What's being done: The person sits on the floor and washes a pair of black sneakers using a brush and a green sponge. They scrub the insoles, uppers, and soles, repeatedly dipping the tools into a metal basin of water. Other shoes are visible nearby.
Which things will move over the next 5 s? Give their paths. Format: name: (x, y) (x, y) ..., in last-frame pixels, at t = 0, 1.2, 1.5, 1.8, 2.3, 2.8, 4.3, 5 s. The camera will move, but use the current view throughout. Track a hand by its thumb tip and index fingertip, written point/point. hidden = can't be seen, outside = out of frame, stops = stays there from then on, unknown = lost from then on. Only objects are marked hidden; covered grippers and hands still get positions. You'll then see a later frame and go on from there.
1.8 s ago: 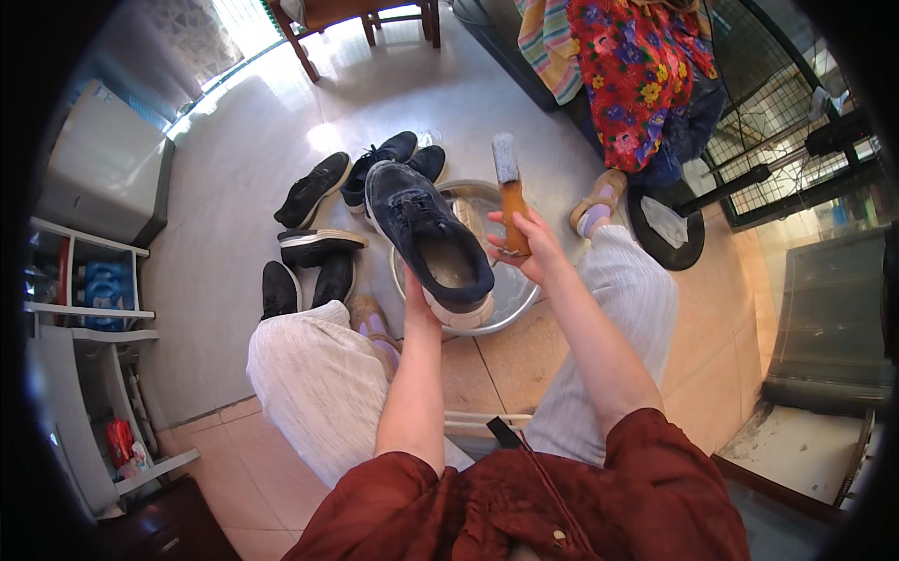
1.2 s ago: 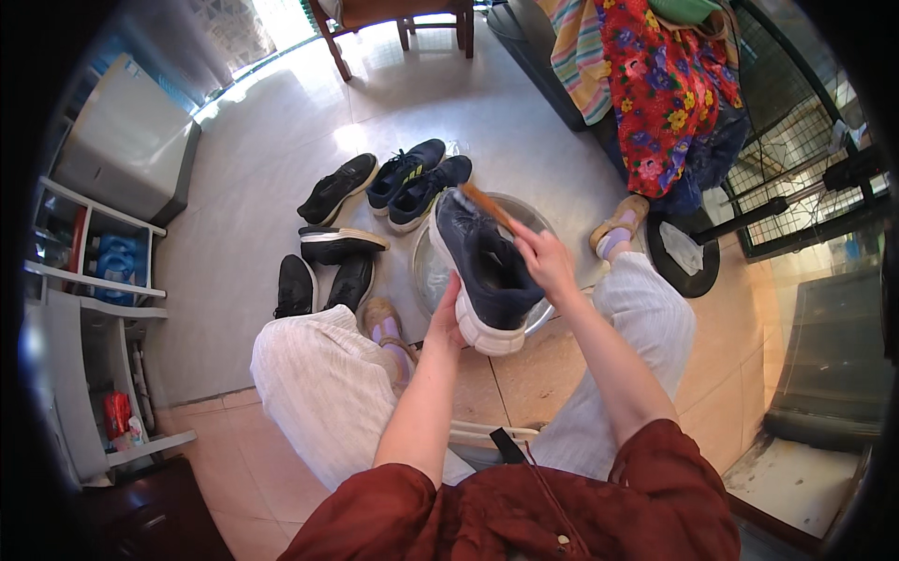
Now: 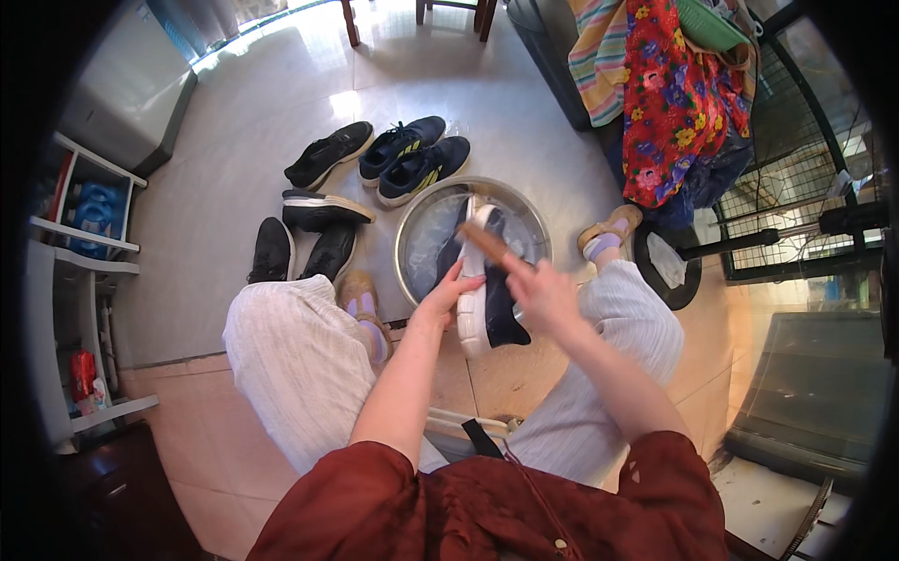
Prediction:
dark navy sneaker with white sole: (486, 285) (498, 286) (483, 286) (483, 290) (464, 289) (457, 283) (462, 288) (471, 296)
wooden scrub brush: (493, 248) (509, 221) (483, 254) (485, 248) (514, 257) (493, 262) (486, 228) (499, 237)
left hand: (482, 280)/(473, 257) (493, 284)/(476, 260) (484, 283)/(466, 259) (479, 282)/(466, 258) (455, 281)/(457, 263) (449, 335)/(420, 281) (458, 277)/(445, 250) (463, 286)/(449, 262)
right hand: (512, 283)/(507, 259) (519, 252)/(519, 235) (501, 280)/(500, 256) (500, 284)/(499, 259) (483, 278)/(505, 260) (474, 290)/(500, 268) (485, 262)/(488, 249) (501, 261)/(505, 250)

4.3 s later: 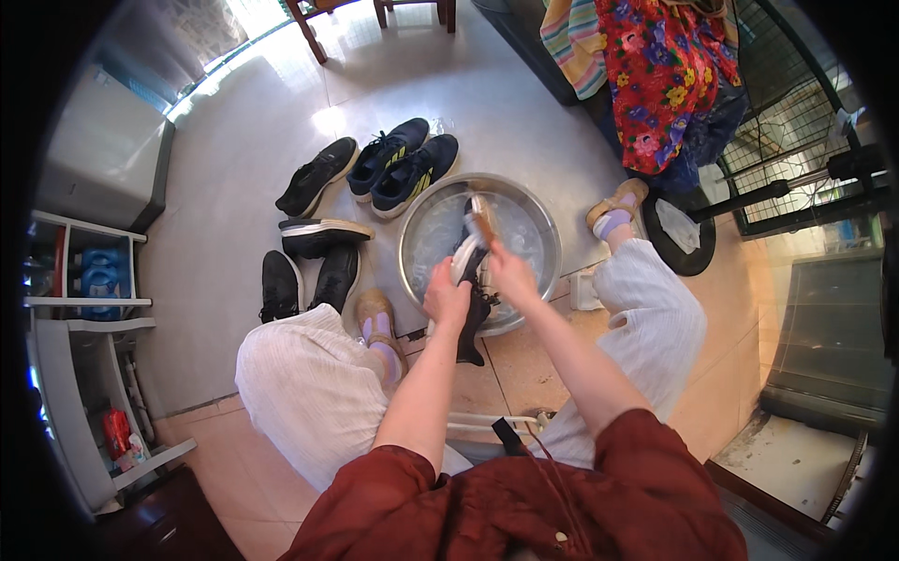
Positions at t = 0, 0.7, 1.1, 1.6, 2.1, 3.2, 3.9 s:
wooden scrub brush: (483, 227) (499, 234) (489, 243) (489, 244) (482, 256) (477, 254) (502, 245)
left hand: (464, 281)/(447, 256) (470, 290)/(452, 268) (465, 288)/(450, 265) (468, 287)/(451, 265) (463, 288)/(445, 266) (468, 286)/(452, 268) (483, 323)/(447, 290)
right hand: (488, 263)/(490, 247) (504, 258)/(508, 246) (493, 274)/(496, 257) (498, 274)/(500, 257) (489, 287)/(493, 268) (486, 282)/(490, 267) (510, 270)/(512, 251)

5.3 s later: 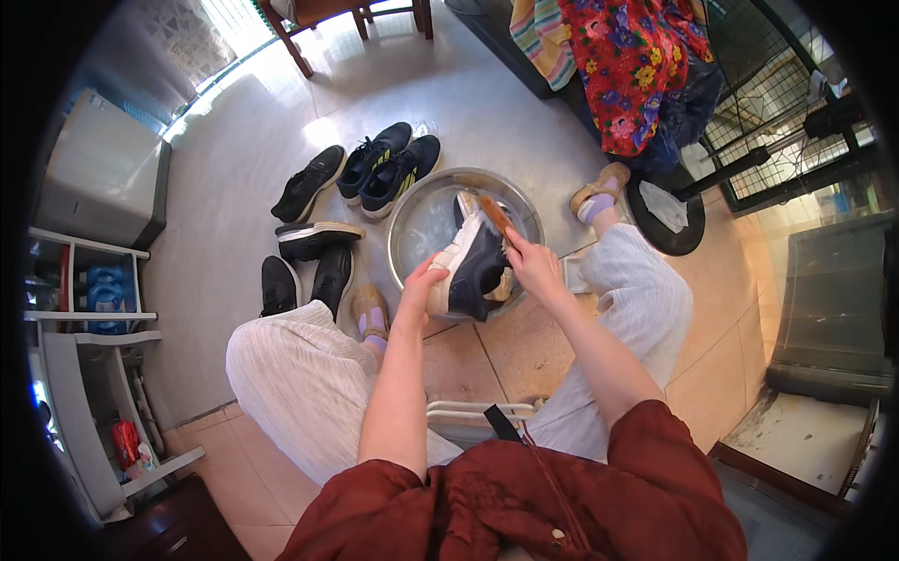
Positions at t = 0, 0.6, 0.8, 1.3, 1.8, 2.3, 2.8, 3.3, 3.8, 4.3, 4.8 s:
dark navy sneaker with white sole: (472, 266) (468, 271) (478, 261) (462, 273) (468, 269) (470, 264) (485, 241) (492, 245) (494, 244) (494, 243) (488, 240)
wooden scrub brush: (496, 220) (477, 241) (517, 214) (465, 252) (476, 250) (493, 223) (464, 245) (476, 242) (472, 240) (488, 229) (457, 247)
left hand: (446, 271)/(446, 252) (444, 273)/(444, 253) (451, 268)/(451, 249) (437, 264)/(432, 254) (444, 263)/(435, 256) (444, 251)/(432, 240) (452, 263)/(434, 241) (458, 259)/(441, 237) (461, 260)/(443, 236) (465, 261)/(445, 234) (458, 261)/(438, 239)
right hand: (510, 250)/(509, 228) (492, 271)/(489, 249) (520, 235)/(522, 219) (483, 281)/(478, 259) (490, 282)/(487, 256) (506, 253)/(507, 230) (478, 284)/(477, 258) (486, 282)/(488, 257) (486, 279)/(487, 254) (496, 262)/(498, 239) (477, 286)/(475, 259)

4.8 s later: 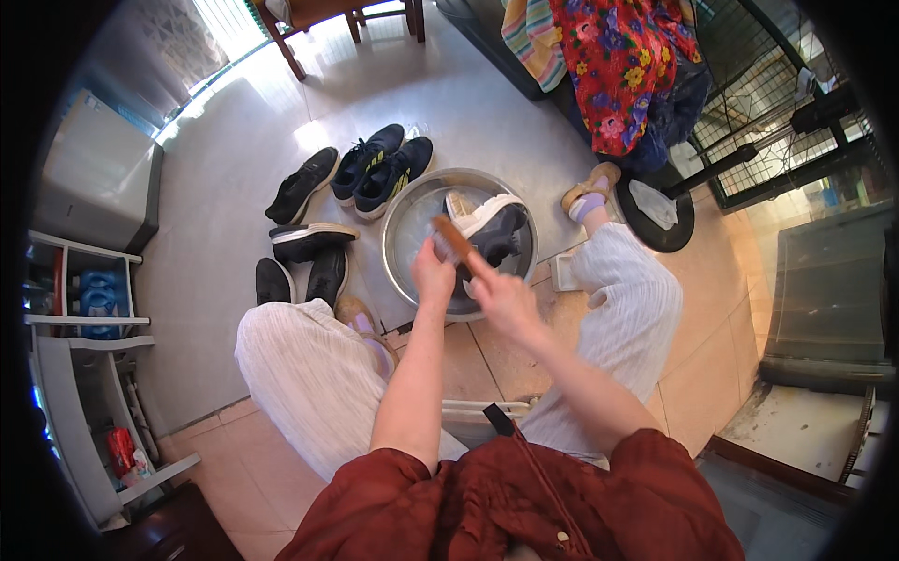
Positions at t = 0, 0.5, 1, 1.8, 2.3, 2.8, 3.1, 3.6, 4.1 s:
dark navy sneaker with white sole: (486, 238) (485, 232) (498, 231) (504, 222) (502, 223) (505, 231) (494, 231) (503, 233) (494, 234)
wooden scrub brush: (457, 244) (490, 210) (475, 229) (495, 212) (496, 214) (493, 241) (479, 236) (489, 232) (498, 213)
left hand: (457, 258)/(437, 237) (464, 248)/(445, 224) (477, 245)/(466, 224) (486, 241)/(473, 209) (487, 246)/(472, 215) (487, 247)/(469, 217) (473, 246)/(457, 216) (482, 250)/(466, 221) (492, 261)/(478, 227)
right hand: (476, 283)/(474, 256) (499, 250)/(502, 224) (496, 279)/(494, 246) (505, 248)/(507, 224) (505, 243)/(505, 221) (504, 288)/(505, 256) (492, 283)/(493, 252) (499, 274)/(501, 247) (507, 239)/(507, 219)

